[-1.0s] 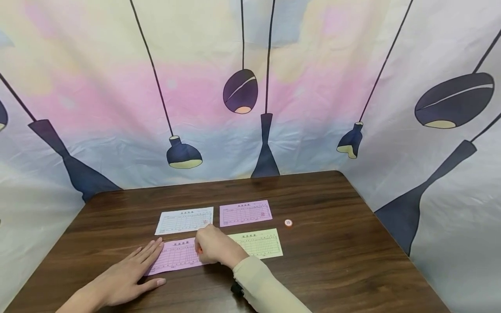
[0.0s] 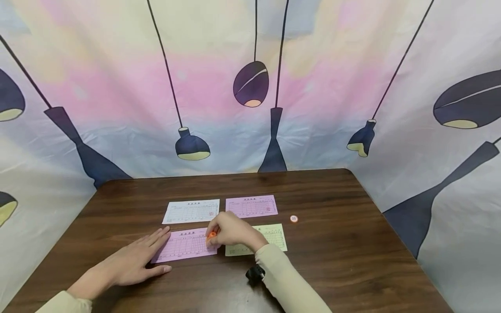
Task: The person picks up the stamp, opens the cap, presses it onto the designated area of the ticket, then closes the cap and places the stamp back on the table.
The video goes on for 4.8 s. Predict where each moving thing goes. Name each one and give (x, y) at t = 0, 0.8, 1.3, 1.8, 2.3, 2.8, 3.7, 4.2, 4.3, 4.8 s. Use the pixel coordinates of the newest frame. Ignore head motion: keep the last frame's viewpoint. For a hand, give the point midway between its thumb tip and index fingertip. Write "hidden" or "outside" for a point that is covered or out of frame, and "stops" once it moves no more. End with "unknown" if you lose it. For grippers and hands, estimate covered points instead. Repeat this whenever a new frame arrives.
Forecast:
small orange stamp: (211, 237) (228, 227) (254, 233) (271, 237) (280, 242) (280, 239) stops
left hand: (164, 251) (175, 244) (205, 254) (225, 256) (232, 253) unknown
right hand: (201, 243) (218, 233) (244, 240) (262, 243) (270, 248) (271, 245) (267, 243) (267, 243) (267, 244) (271, 245)

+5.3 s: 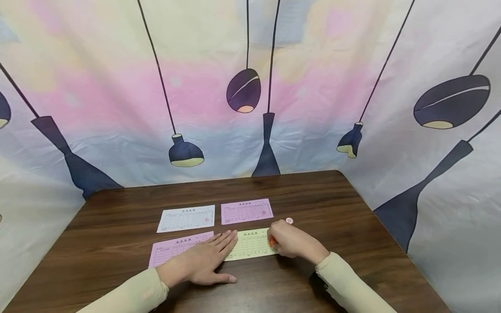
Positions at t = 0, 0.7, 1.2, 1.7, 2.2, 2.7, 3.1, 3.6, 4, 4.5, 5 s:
small orange stamp: (272, 242) (272, 241) (272, 243) (273, 241) (273, 242) (273, 240) (277, 229) (298, 193) (313, 182) (322, 179) (325, 178)
right hand: (269, 246) (267, 247) (269, 246) (270, 246) (269, 247) (268, 247) (269, 234) (288, 196) (305, 184) (314, 181) (315, 179)

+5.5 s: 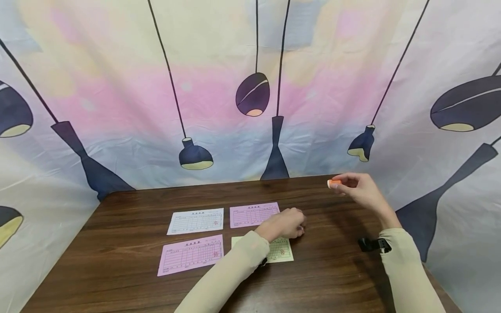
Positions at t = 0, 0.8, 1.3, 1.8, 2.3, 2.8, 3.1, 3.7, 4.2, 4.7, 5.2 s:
small orange stamp: (334, 183) (321, 192) (302, 211) (290, 214) (278, 224) (276, 225) (276, 227) (271, 228) (272, 229) (278, 226) (289, 221)
small round stamp cap: (296, 225) (290, 225) (273, 225) (259, 222) (266, 224) (268, 225) (268, 226) (264, 228) (265, 228) (270, 226) (284, 225)
left hand: (298, 232) (287, 226) (270, 228) (257, 225) (260, 227) (263, 228) (263, 228) (260, 230) (262, 230) (266, 229) (255, 222)
right hand: (326, 185) (313, 194) (294, 213) (283, 218) (274, 225) (273, 227) (270, 230) (266, 231) (265, 231) (271, 229) (281, 223)

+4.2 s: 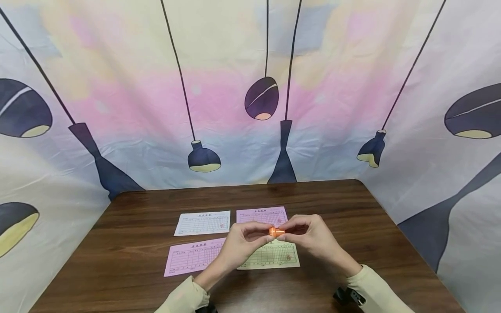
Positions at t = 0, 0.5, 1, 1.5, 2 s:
small orange stamp: (279, 232) (284, 230) (296, 225) (302, 228) (306, 229)
small round stamp cap: (272, 231) (276, 230) (290, 229) (300, 231) (304, 233)
left hand: (268, 234) (272, 233) (261, 225) (240, 225) (229, 226)
right hand: (271, 235) (277, 232) (287, 227) (295, 229) (297, 231)

